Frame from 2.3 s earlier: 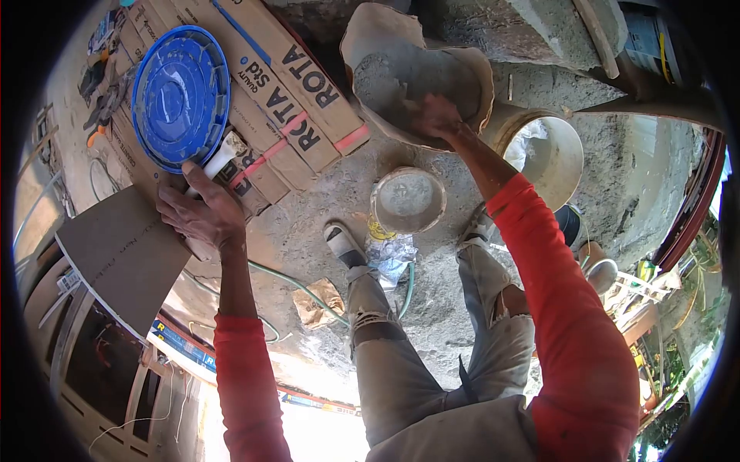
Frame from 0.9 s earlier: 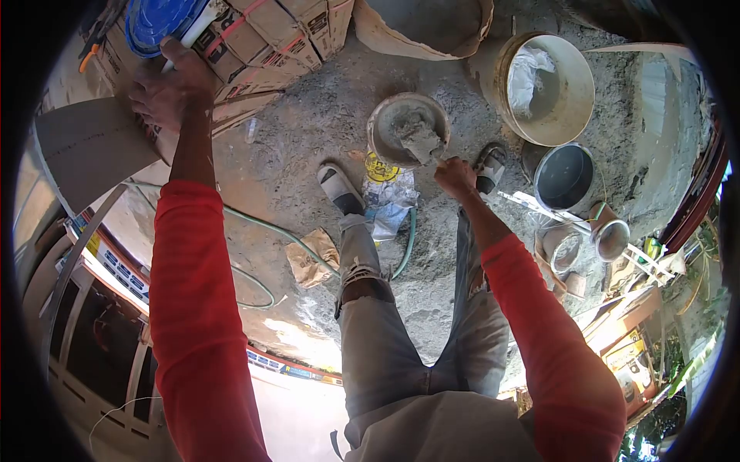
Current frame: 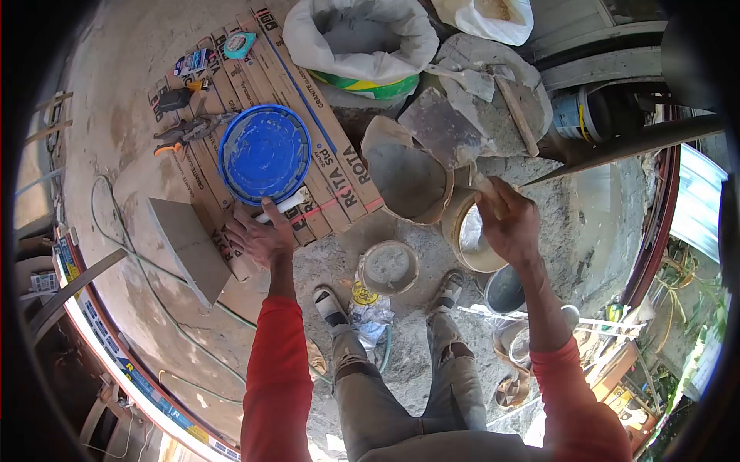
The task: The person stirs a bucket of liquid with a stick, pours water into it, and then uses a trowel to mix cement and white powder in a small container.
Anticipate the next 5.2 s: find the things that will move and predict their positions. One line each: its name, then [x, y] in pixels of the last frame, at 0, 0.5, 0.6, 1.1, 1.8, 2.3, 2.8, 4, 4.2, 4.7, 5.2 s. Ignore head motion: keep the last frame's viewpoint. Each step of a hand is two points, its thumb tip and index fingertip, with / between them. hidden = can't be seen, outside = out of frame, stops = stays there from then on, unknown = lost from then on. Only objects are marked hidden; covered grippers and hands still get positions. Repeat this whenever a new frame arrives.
square-bladed metal trowel: [453, 141] [375, 29] [377, 28] [354, 43] [344, 36] [384, 28] [443, 183] [435, 275] [454, 158] [376, 19] [367, 37]
right hand: [483, 197]/[486, 186] [385, 45]/[391, 37] [385, 42]/[392, 34] [362, 47]/[378, 53] [367, 39]/[382, 50] [429, 39]/[440, 56] [488, 218]/[483, 215] [456, 300]/[454, 290] [486, 212]/[487, 191] [392, 33]/[391, 32] [391, 46]/[392, 35]

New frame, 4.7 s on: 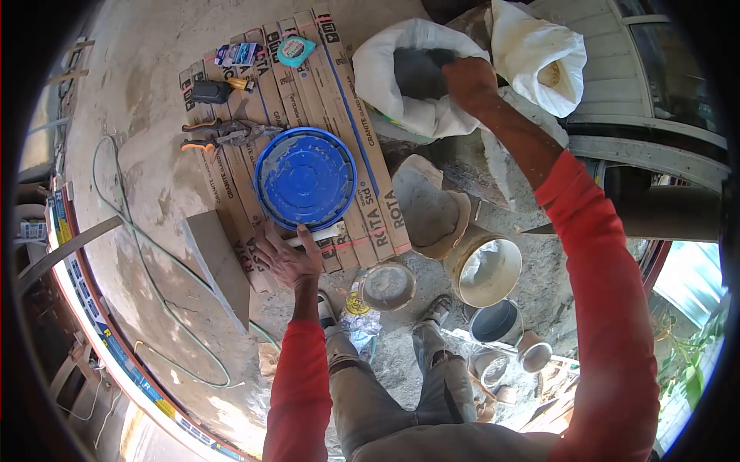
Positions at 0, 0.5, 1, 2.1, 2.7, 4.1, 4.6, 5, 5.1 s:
square-bladed metal trowel: [442, 62] [428, 79] [414, 73] [413, 87] [437, 76] [396, 298] [414, 311] [567, 209] [595, 175]
right hand: [454, 83]/[453, 79] [451, 97]/[453, 83] [430, 89]/[439, 80] [417, 85]/[422, 89] [467, 90]/[478, 103] [409, 314]/[414, 312] [418, 330]/[422, 326] [564, 267]/[572, 253] [590, 232]/[595, 222]

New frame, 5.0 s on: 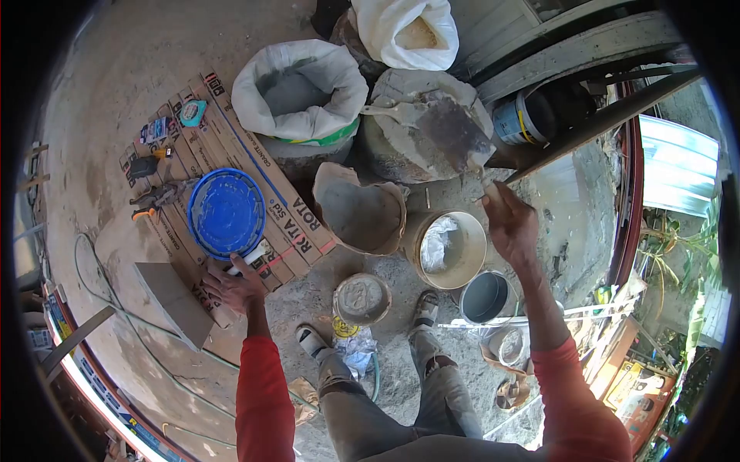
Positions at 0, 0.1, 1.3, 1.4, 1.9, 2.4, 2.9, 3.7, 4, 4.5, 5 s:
square-bladed metal trowel: [462, 143] [474, 95] [412, 46] [412, 46] [433, 56] [440, 165] [382, 313] [408, 292] [476, 96] [440, 63] [413, 42]
right hand: [487, 202]/[493, 185] [495, 152]/[501, 142] [402, 43]/[405, 55] [404, 43]/[403, 54] [436, 79]/[437, 88] [462, 201]/[453, 213] [401, 333]/[402, 332] [430, 315]/[431, 313] [491, 125]/[485, 135] [421, 5]/[430, 14] [420, 42]/[420, 52]

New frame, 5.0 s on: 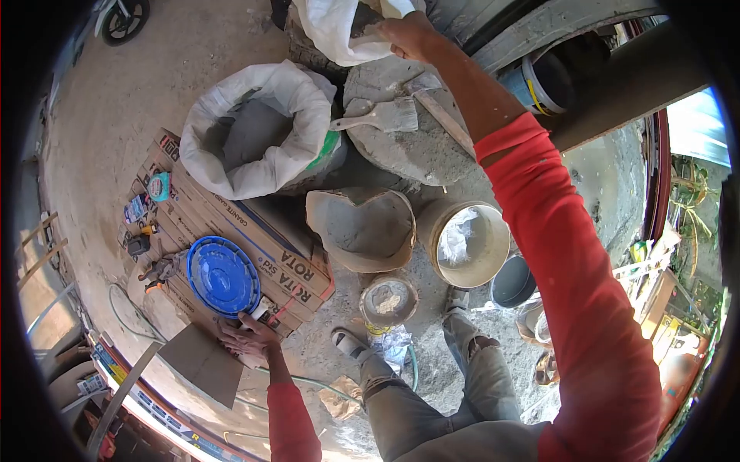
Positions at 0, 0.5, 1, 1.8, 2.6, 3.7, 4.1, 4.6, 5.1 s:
square-bladed metal trowel: [370, 25] [370, 19] [387, 18] [387, 36] [405, 65] [442, 264] [411, 326] [393, 325] [403, 319]
right hand: [378, 24]/[384, 36] [353, 37]/[359, 48] [370, 36]/[374, 33] [393, 56]/[398, 69] [407, 83]/[410, 97] [460, 302]/[456, 297] [426, 346]/[428, 343] [401, 337]/[407, 334] [416, 343]/[420, 336]

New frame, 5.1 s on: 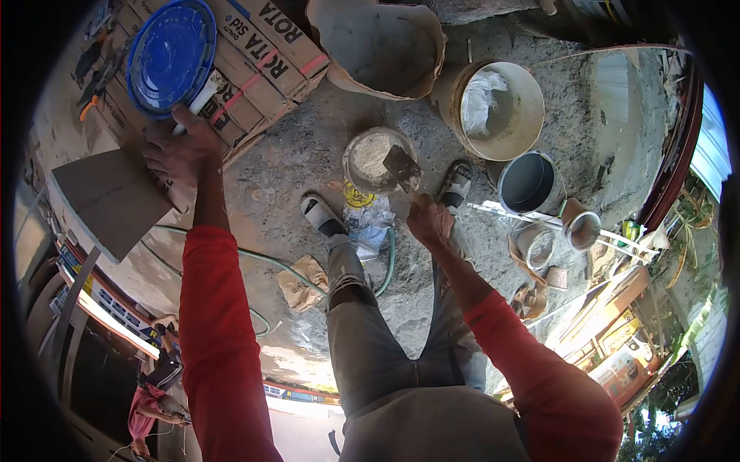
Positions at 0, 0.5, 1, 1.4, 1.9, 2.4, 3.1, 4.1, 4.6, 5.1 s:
square-bladed metal trowel: [404, 171] [413, 35] [389, 50] [370, 58] [355, 53] [393, 64] [390, 176] [411, 45] [393, 53] [364, 60]
right hand: [415, 208]/[421, 201] [416, 63]/[415, 62] [391, 65]/[393, 60] [363, 64]/[372, 63] [385, 68]/[381, 64] [435, 96]/[432, 88] [408, 193]/[412, 193] [410, 64]/[411, 56] [386, 60]/[397, 59] [361, 66]/[367, 62]

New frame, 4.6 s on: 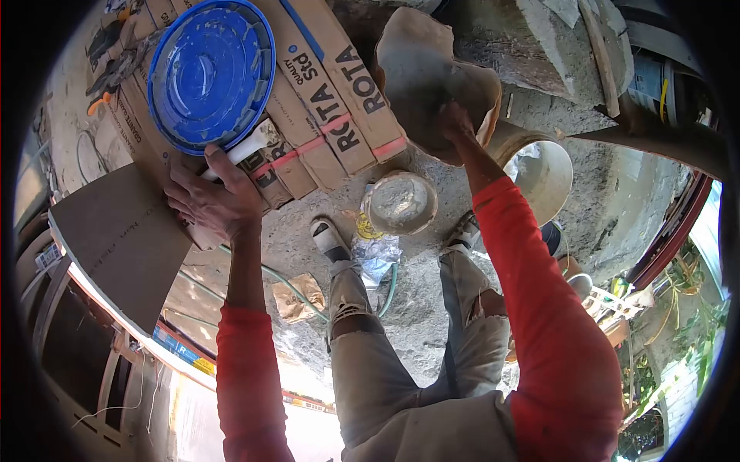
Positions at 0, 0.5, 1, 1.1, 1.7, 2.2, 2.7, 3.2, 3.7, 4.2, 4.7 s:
square-bladed metal trowel: [443, 104] [414, 108] [417, 99] [427, 98] [450, 242] [412, 233] [404, 212] [420, 234] [483, 137] [425, 104] [417, 108]
right hand: [435, 111]/[444, 111] [410, 115]/[416, 109] [444, 122]/[440, 115] [458, 130]/[456, 121] [473, 280]/[472, 268] [424, 255]/[425, 252] [420, 241]/[419, 233] [439, 263]/[438, 251] [491, 175]/[490, 161] [427, 115]/[434, 116] [431, 125]/[430, 123]

